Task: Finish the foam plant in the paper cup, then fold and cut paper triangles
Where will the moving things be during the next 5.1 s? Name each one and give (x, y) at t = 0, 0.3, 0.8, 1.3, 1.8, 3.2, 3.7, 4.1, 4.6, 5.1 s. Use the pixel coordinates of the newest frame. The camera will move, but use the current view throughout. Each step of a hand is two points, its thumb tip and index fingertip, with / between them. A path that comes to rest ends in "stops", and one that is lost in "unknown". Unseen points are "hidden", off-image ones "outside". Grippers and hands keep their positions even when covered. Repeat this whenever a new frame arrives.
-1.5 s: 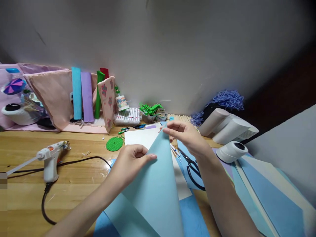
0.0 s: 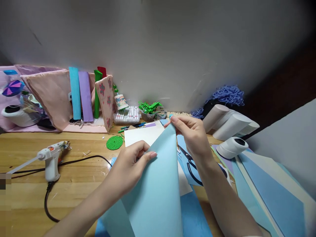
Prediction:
light blue paper sheet folded into a triangle: (156, 188) (153, 183) (151, 181) (151, 181) (148, 205) (147, 158) (152, 162) (142, 178) (146, 173) (165, 161)
left hand: (154, 151)/(146, 161) (150, 145)/(144, 154) (148, 142)/(143, 151) (145, 140)/(141, 148) (148, 142)/(146, 147) (100, 126)/(99, 126) (101, 152)/(100, 150) (151, 149)/(148, 154) (134, 148)/(132, 154) unknown
right hand: (171, 117)/(164, 124) (158, 136)/(159, 134) (156, 146)/(158, 149) (154, 137)/(155, 146) (140, 156)/(148, 164) (177, 137)/(176, 141) (175, 136)/(173, 138) (160, 149)/(157, 152) (170, 139)/(170, 143) (194, 128)/(193, 130)

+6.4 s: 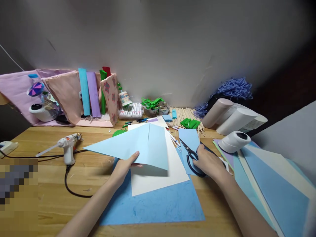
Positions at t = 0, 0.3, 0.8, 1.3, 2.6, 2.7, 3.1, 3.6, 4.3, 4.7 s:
light blue paper sheet folded into a triangle: (141, 145) (144, 154) (134, 147) (115, 141) (126, 145) stops
black scissors: (192, 155) (190, 146) (174, 151) (153, 177) (152, 179) stops
left hand: (140, 152)/(140, 152) (144, 164)/(147, 180) (142, 159)/(146, 174) (129, 149)/(133, 163) (136, 157)/(139, 173) stops
right hand: (197, 160)/(197, 155) (194, 152)/(195, 151) (163, 154)/(172, 155) (164, 169)/(148, 186) (157, 173)/(144, 189) (157, 173)/(144, 189) (157, 174)/(144, 189) (157, 173)/(144, 189) (156, 174)/(146, 191) (152, 178)/(149, 192)

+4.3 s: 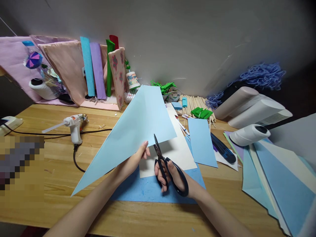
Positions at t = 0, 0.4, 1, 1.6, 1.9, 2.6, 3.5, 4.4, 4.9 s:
light blue paper sheet folded into a triangle: (136, 130) (135, 130) (137, 130) (138, 130) (139, 132) (140, 134) (145, 138) (148, 139) (149, 141)
black scissors: (163, 164) (162, 164) (161, 163) (161, 163) (162, 161) (162, 160) (166, 159) (171, 157) (173, 155)
left hand: (147, 141)/(148, 157) (146, 141)/(147, 156) (147, 142)/(147, 157) (149, 142)/(148, 158) (150, 145)/(149, 161) (153, 146)/(149, 161) (157, 150)/(152, 167) (161, 153)/(154, 172) (163, 154)/(156, 174)
right hand: (168, 160)/(155, 175) (164, 163)/(158, 176) (166, 158)/(154, 173) (163, 158)/(155, 172) (165, 156)/(155, 170) (164, 154)/(155, 168) (168, 152)/(157, 165) (173, 149)/(160, 170) (175, 148)/(165, 169)

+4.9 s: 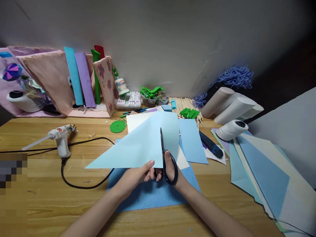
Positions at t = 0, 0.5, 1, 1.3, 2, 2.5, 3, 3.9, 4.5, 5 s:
light blue paper sheet folded into a triangle: (140, 146) (142, 149) (143, 150) (143, 151) (145, 153) (147, 155) (148, 156) (149, 157) (142, 148) (234, 175)
black scissors: (164, 158) (167, 156) (167, 154) (167, 152) (170, 148) (173, 145) (174, 143) (177, 141) (183, 141) (187, 145)
left hand: (155, 158)/(149, 179) (156, 160)/(153, 182) (159, 164)/(156, 185) (159, 164)/(155, 185) (162, 167)/(158, 188) (163, 168)/(158, 190) (166, 170)/(159, 191) (167, 172)/(158, 193) (169, 166)/(156, 187) (265, 206)/(249, 213)
right hand: (166, 151)/(158, 173) (168, 149)/(156, 169) (168, 147)/(155, 161) (168, 146)/(154, 157) (170, 143)/(156, 150) (174, 140)/(158, 143) (176, 137)/(161, 142) (179, 134)/(172, 149) (181, 143)/(185, 145) outside/(290, 182)

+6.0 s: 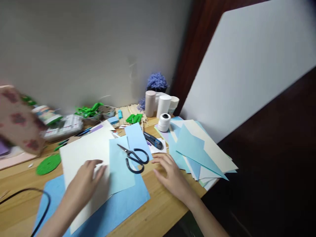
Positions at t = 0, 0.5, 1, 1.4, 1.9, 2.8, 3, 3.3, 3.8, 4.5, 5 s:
cream white paper sheet: (86, 165) (89, 169) (37, 167) (84, 196) (80, 217) (78, 216) (71, 220) (67, 227) (63, 225) (65, 223) (69, 215)
light blue rectangular paper offcut: (120, 166) (114, 163) (116, 166) (114, 158) (113, 148) stops
left hand: (106, 167)/(103, 165) (75, 170)/(77, 173) (8, 185)/(19, 188) (54, 197)/(70, 190) (70, 195)/(82, 183) (72, 195)/(85, 182) (69, 196)/(83, 181) (68, 198)/(83, 188) (75, 182)/(71, 188) (92, 174)/(91, 177) (93, 173)/(91, 176)
right hand: (158, 169)/(153, 165) (115, 185)/(105, 177) (119, 170)/(123, 169) (111, 151)/(112, 147) (106, 184)/(85, 180) (101, 194)/(79, 188) (92, 201)/(80, 183) (91, 166)/(96, 162) (103, 166)/(107, 163) (107, 159)/(110, 159) (119, 145)/(119, 146)

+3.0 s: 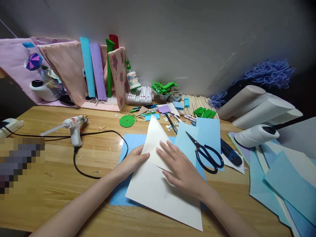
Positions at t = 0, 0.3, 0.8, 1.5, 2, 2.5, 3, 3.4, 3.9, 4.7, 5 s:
cream white paper sheet: (159, 176) (171, 189) (180, 181) (177, 171) (193, 170) (191, 172) (189, 173) (192, 173) (197, 175) (199, 176) (202, 177)
left hand: (153, 154)/(156, 147) (160, 158)/(165, 155) (164, 147)/(159, 150) (176, 148)/(170, 149) (180, 148)/(172, 148) (180, 151)/(175, 148) (180, 152)/(175, 147) (181, 152)/(178, 148) (184, 151)/(172, 155) stops
right hand: (166, 169)/(159, 148) (177, 140)/(171, 137) (189, 147)/(183, 144) (193, 142)/(186, 142) (211, 135)/(205, 135) (213, 134)/(210, 135) (215, 134)/(209, 135) (202, 141)/(198, 141) (203, 139)/(200, 141) (216, 132)/(204, 136) (213, 138)/(199, 135)

